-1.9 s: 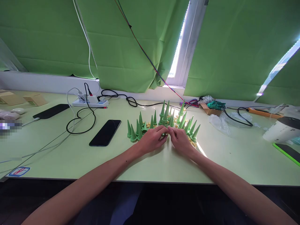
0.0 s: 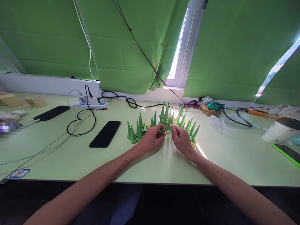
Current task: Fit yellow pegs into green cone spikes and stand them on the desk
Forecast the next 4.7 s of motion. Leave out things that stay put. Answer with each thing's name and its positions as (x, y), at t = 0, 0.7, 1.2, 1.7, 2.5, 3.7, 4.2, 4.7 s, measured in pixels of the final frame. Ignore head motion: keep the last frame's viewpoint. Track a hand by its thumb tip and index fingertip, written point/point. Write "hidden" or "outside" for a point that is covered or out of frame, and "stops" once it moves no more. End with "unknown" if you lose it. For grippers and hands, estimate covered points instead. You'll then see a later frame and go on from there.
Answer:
green cone spike: (162, 131) (164, 131) (172, 126) (172, 101) (163, 98) (151, 114) (154, 112) (154, 113)
left hand: (166, 134)/(166, 132) (164, 139)/(168, 131) (168, 134)/(164, 136) (170, 140)/(160, 147) (170, 142)/(160, 148) stops
right hand: (171, 125)/(176, 136) (164, 134)/(169, 140) (176, 122)/(178, 129) (175, 92)/(179, 99) (163, 91)/(166, 95) (152, 109)/(150, 110) (153, 107)/(152, 109) (155, 107)/(153, 110)

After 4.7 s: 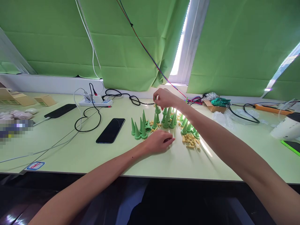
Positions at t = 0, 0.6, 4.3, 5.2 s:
green cone spike: (157, 109) (157, 102) (158, 113) (158, 113)
green cone spike: hidden hidden (188, 115) (192, 110)
right hand: (159, 103)/(157, 106) (158, 95)/(157, 97) (190, 111)/(193, 108) (196, 98)/(195, 101)

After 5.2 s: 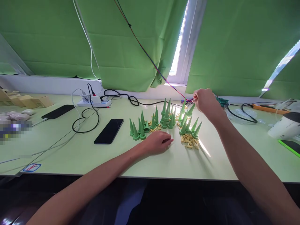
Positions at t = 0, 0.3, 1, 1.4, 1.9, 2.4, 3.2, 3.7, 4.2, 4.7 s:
green cone spike: (190, 111) (185, 102) (169, 126) (169, 128) (167, 131) (167, 131) (165, 128) stops
left hand: (172, 140)/(163, 145) (172, 138)/(165, 144) (170, 133)/(168, 135) (168, 136)/(165, 137) (168, 137)/(163, 139) (169, 137)/(163, 139) (167, 133)/(161, 136) (166, 133)/(161, 136) (166, 135)/(161, 136) (168, 133)/(164, 134)
right hand: (194, 98)/(193, 101) (188, 91)/(186, 91) (166, 119)/(166, 120) (171, 116)/(172, 122) (183, 136)/(182, 137) (187, 140)/(187, 141) (171, 133)/(171, 134) (169, 136)/(170, 135) (167, 134)/(168, 133) (169, 131)/(170, 131)

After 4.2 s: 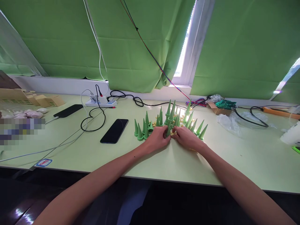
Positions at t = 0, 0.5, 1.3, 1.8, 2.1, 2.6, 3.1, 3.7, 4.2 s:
small yellow peg: (174, 133) (174, 131) (173, 129) (173, 129) (173, 127) stops
left hand: (171, 136)/(166, 137) (173, 135)/(168, 136) (170, 131)/(169, 133) (170, 134)/(169, 135) (171, 135)/(168, 135) (170, 135)/(166, 137) (171, 134)/(170, 135) (171, 134)/(171, 133) (170, 132)/(171, 132)
right hand: (172, 135)/(173, 134) (174, 133)/(175, 132) (173, 129)/(174, 131) (174, 128)/(174, 130) stops

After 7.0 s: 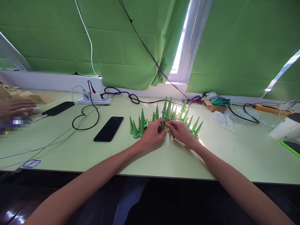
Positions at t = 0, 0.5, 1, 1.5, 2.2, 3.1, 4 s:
left hand: (165, 129)/(166, 128) (164, 128)/(165, 127) (164, 128)/(165, 126) (164, 129)/(165, 127) (164, 131)/(167, 125) (165, 119)/(165, 132) (169, 128)/(167, 129)
right hand: (167, 124)/(170, 132) (166, 125)/(168, 130) (167, 124)/(171, 132) (166, 124)/(171, 133) (167, 120)/(170, 131) (172, 117)/(175, 127) (170, 118)/(176, 129)

